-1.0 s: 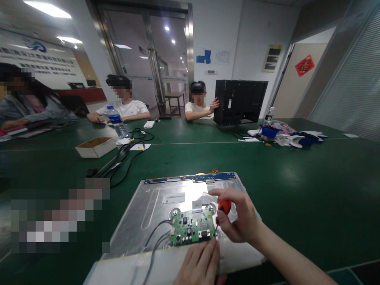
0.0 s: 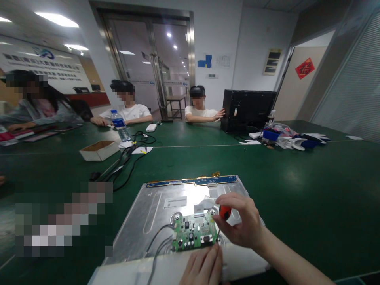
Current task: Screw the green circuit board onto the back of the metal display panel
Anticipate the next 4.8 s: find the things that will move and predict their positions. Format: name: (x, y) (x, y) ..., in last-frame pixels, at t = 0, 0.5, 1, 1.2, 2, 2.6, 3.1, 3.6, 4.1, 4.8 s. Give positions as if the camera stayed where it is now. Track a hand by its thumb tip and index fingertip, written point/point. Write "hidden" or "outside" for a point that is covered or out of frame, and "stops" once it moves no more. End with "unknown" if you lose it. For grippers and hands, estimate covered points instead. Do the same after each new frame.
red-handled screwdriver: (224, 214) (221, 212) (219, 213) (222, 212) (217, 210) (218, 209) (217, 210) (219, 211) (221, 211) (222, 211)
right hand: (218, 216)/(219, 207) (227, 215)/(216, 205) (221, 215)/(212, 202) (216, 217)/(214, 203) (216, 212)/(209, 196) (214, 213)/(211, 194) (213, 215)/(209, 198) (211, 218)/(210, 198) (213, 217)/(212, 197) (214, 218)/(214, 202)

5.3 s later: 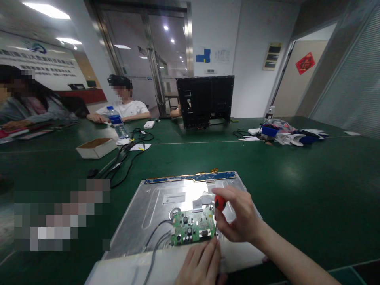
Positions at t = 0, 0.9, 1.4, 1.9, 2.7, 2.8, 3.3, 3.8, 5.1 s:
right hand: (220, 211)/(211, 195) (219, 209)/(212, 195) (209, 210)/(207, 193) (215, 212)/(210, 195) (209, 213)/(211, 192) (209, 210)/(209, 188) (214, 208)/(210, 193) (220, 212)/(211, 193) (216, 210)/(210, 193)

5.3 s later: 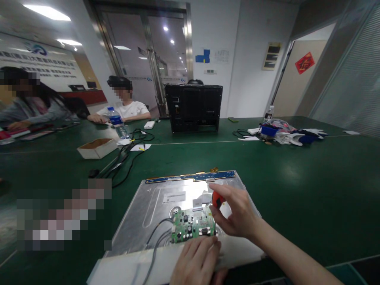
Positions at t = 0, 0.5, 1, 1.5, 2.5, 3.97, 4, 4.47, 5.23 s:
red-handled screwdriver: (217, 202) (218, 200) (217, 205) (216, 207) (217, 204) (218, 202) (218, 202) (217, 203) (227, 198)
left hand: (217, 260)/(221, 247) (209, 233)/(216, 230) (208, 231)/(217, 231) (207, 230)/(216, 230) (207, 231)/(216, 232) (206, 230)/(215, 229) (206, 230)/(216, 229) (206, 232)/(215, 229) (210, 236)/(218, 225)
right hand: (215, 206)/(208, 189) (212, 207)/(214, 187) (212, 213)/(210, 195) (213, 212)/(207, 194) (216, 212)/(208, 194) (217, 211)/(209, 184) (217, 211)/(209, 184) (216, 211)/(208, 186) (225, 202)/(221, 179)

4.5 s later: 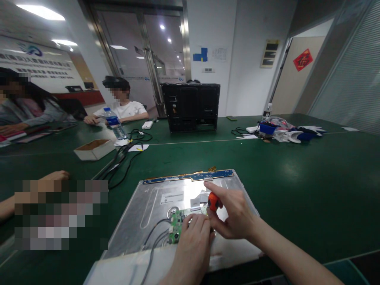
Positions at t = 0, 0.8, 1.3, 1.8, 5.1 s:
red-handled screwdriver: (214, 203) (223, 198) (234, 206) (239, 216) (309, 179)
metal display panel with green circuit board: (179, 222) (179, 222) (179, 222) (181, 224) (307, 188)
right hand: (212, 211)/(203, 186) (221, 202)/(217, 179) (234, 202)/(230, 204) (233, 211)/(232, 213) (300, 173)/(307, 181)

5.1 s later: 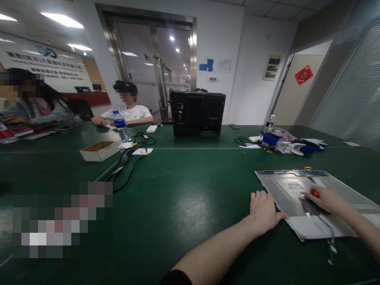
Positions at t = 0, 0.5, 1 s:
red-handled screwdriver: (316, 195) (315, 192) (342, 212)
left hand: (290, 216)/(270, 200) (292, 218)/(277, 202) (296, 220)/(284, 205)
right hand: (306, 188)/(314, 196) (309, 189)/(307, 195) (328, 207)/(327, 210)

